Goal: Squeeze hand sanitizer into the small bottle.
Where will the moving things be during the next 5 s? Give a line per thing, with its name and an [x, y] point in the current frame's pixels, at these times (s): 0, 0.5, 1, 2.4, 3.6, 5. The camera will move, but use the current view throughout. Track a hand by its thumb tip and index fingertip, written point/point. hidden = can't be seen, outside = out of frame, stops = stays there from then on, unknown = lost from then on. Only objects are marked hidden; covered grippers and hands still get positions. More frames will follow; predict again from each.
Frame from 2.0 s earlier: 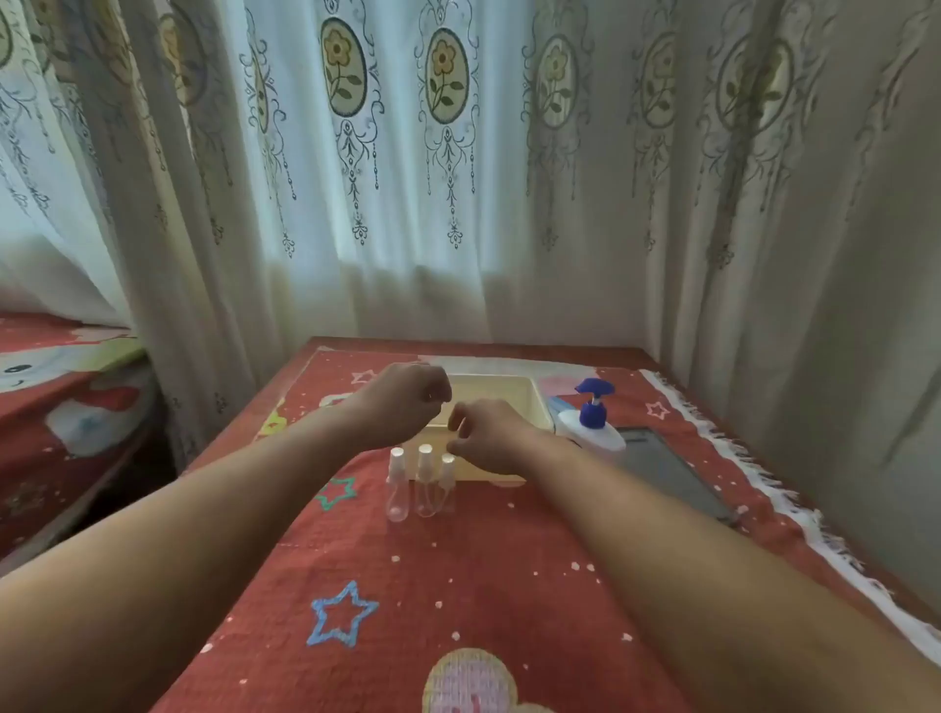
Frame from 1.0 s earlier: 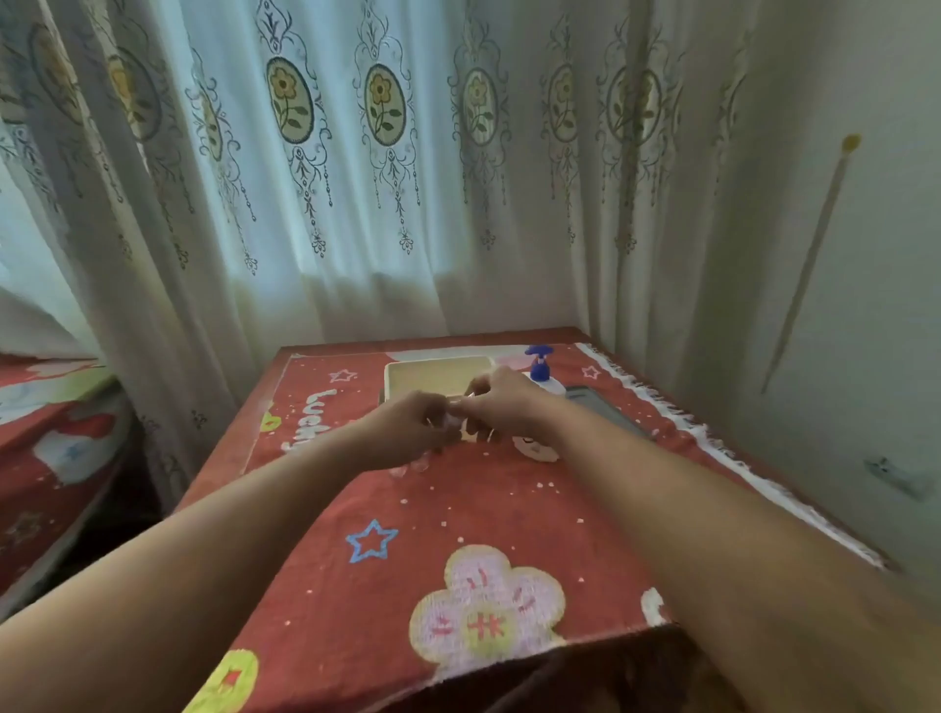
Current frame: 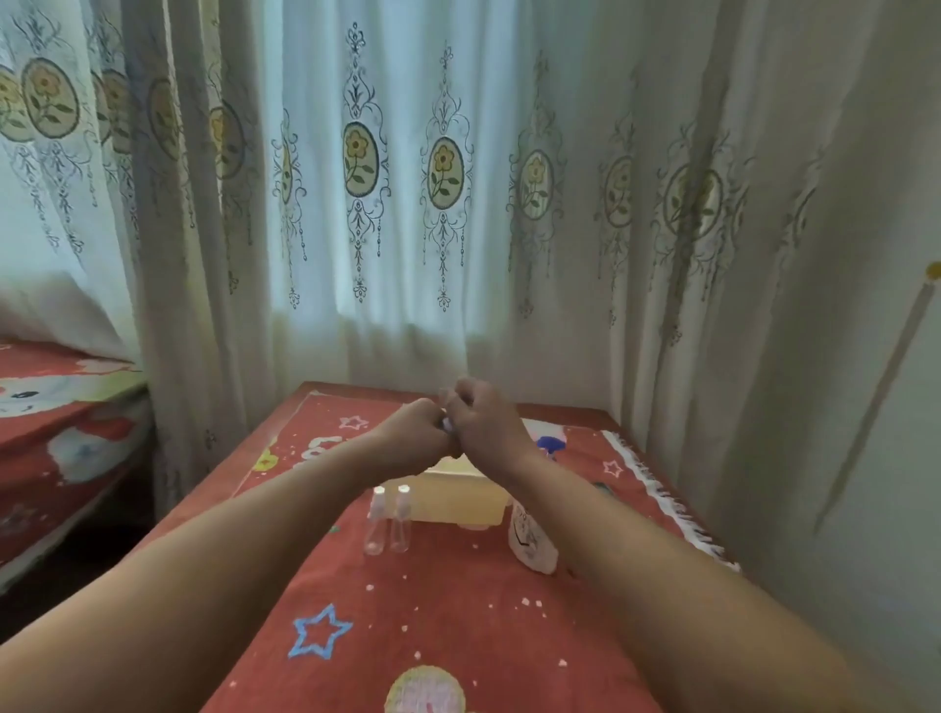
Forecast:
small clear spray bottle: [445, 425] [420, 448] [433, 457] [494, 457] [513, 453] [511, 456]
white spray cap with tube: hidden hidden [455, 447] [462, 537] [462, 537] hidden
left hand: [449, 442]/[449, 456] [426, 459]/[416, 470] [438, 468]/[425, 483] [502, 464]/[500, 460] [530, 456]/[522, 442] [500, 439]/[522, 453]
right hand: [446, 393]/[457, 415] [422, 443]/[430, 435] [441, 453]/[451, 456] [553, 420]/[546, 419] [554, 428]/[529, 452] [543, 434]/[521, 456]

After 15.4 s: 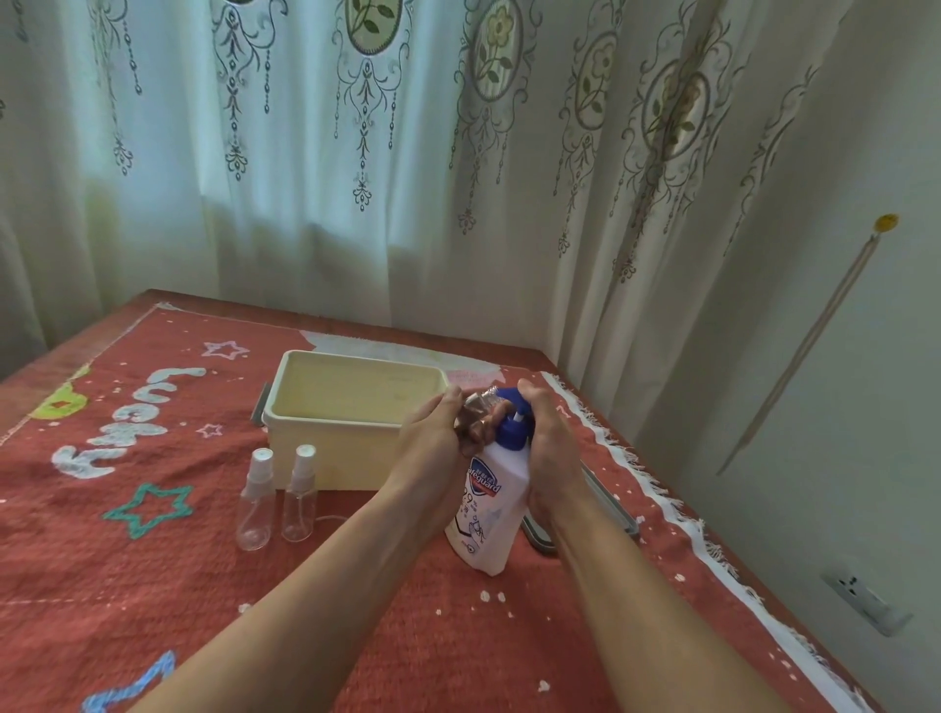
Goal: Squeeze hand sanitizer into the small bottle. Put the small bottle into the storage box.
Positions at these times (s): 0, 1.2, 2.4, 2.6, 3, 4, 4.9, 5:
small clear spray bottle: [475, 409] [474, 408] [472, 413] [471, 414] [472, 410] [450, 388] [413, 410] [400, 426]
white sanitizer bottle with blue pump: [491, 492] [489, 492] [489, 493] [490, 493] [489, 492] [499, 489] [506, 509] [506, 509]
left hand: [463, 386]/[494, 394] [462, 386]/[492, 396] [460, 389]/[489, 398] [460, 393]/[488, 398] [461, 387]/[491, 396] [454, 390]/[471, 378] [437, 403]/[426, 385] [423, 417]/[410, 398]
right hand: [518, 382]/[491, 413] [514, 373]/[483, 413] [511, 378]/[486, 410] [512, 382]/[488, 417] [521, 378]/[488, 405] [522, 369]/[485, 411] [532, 370]/[525, 355] [490, 390]/[487, 369]

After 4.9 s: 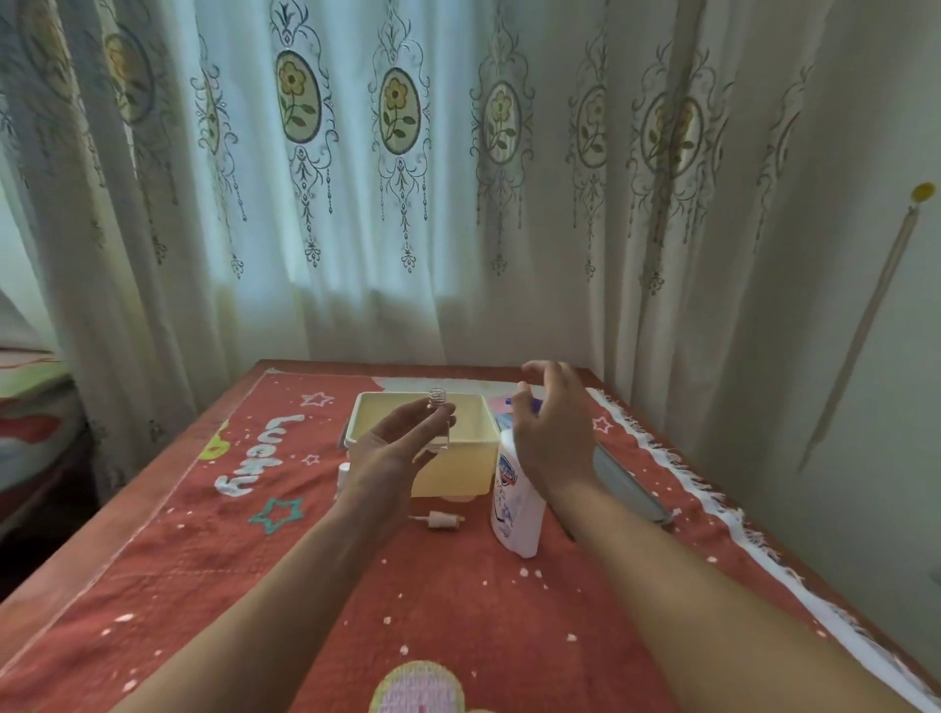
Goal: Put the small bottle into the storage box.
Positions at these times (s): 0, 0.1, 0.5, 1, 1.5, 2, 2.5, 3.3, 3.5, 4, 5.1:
small clear spray bottle: [437, 420] [427, 433] [403, 495] [400, 525] [400, 540] [400, 541] [398, 548] [401, 550] [396, 552] [398, 550] [400, 546]
white spray cap with tube: [443, 520] [443, 520] [443, 520] [433, 522] [444, 459] [422, 473] [410, 519] [414, 528] [413, 519] [412, 527] [413, 519]
left hand: [450, 413]/[447, 403] [440, 424]/[436, 414] [420, 493]/[410, 472] [416, 523]/[408, 502] [415, 536]/[406, 514] [419, 540]/[412, 519] [421, 540]/[418, 521] stops
right hand: [525, 384]/[523, 373] [492, 402]/[489, 387] [436, 507]/[432, 493] [432, 516]/[439, 510] [448, 445]/[449, 460] [421, 453]/[428, 468] [412, 506]/[411, 504] [407, 495]/[442, 519] [409, 510]/[415, 509] [400, 498]/[434, 519] [409, 519]/[423, 521]

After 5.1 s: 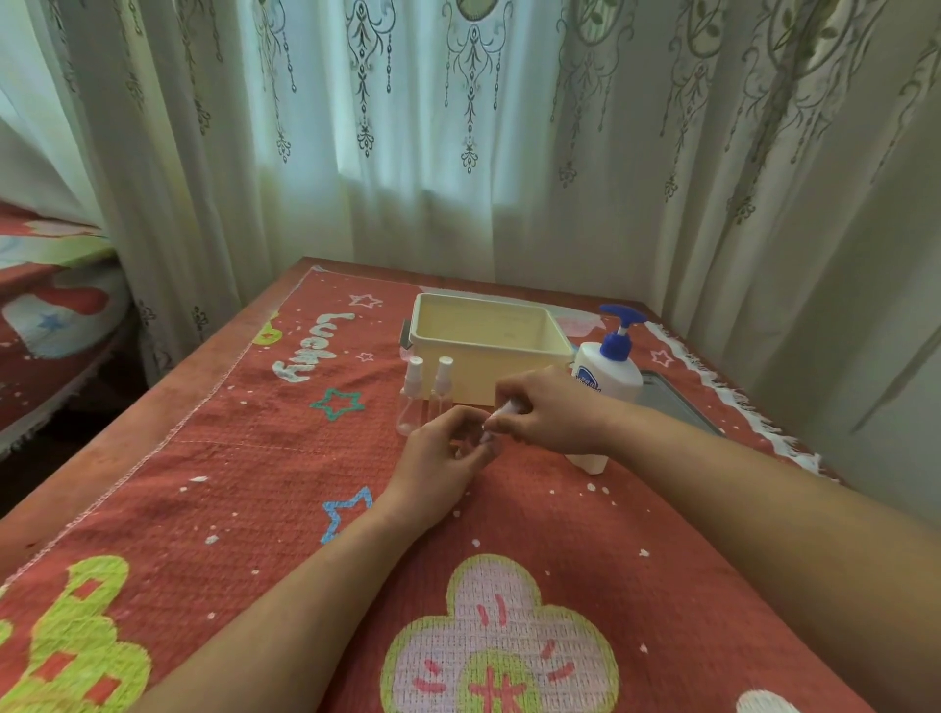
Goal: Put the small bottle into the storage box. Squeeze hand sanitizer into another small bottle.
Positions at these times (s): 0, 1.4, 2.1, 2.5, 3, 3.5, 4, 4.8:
small clear spray bottle: [484, 441] [481, 403] [468, 281] [436, 305] [432, 309] stops
white spray cap with tube: [501, 416] [501, 382] [487, 253] [443, 279] [437, 289] [430, 300] stops
small clear spray bottle: [441, 388] [441, 388] [441, 388] [441, 388] [441, 388] [441, 388] [439, 401] [504, 389]
left hand: [502, 439]/[499, 426] [485, 412]/[486, 390] [399, 309]/[414, 304] [400, 310]/[412, 308] [409, 313]/[424, 308] [412, 310]/[424, 306] [396, 305]/[413, 302] [520, 401]/[506, 409]
right hand: [486, 418]/[502, 422] [476, 380]/[487, 394] [481, 247]/[488, 263] [440, 285]/[440, 288] [435, 312]/[435, 325] [445, 285]/[443, 299] [435, 352]/[436, 359] [506, 349]/[517, 365]

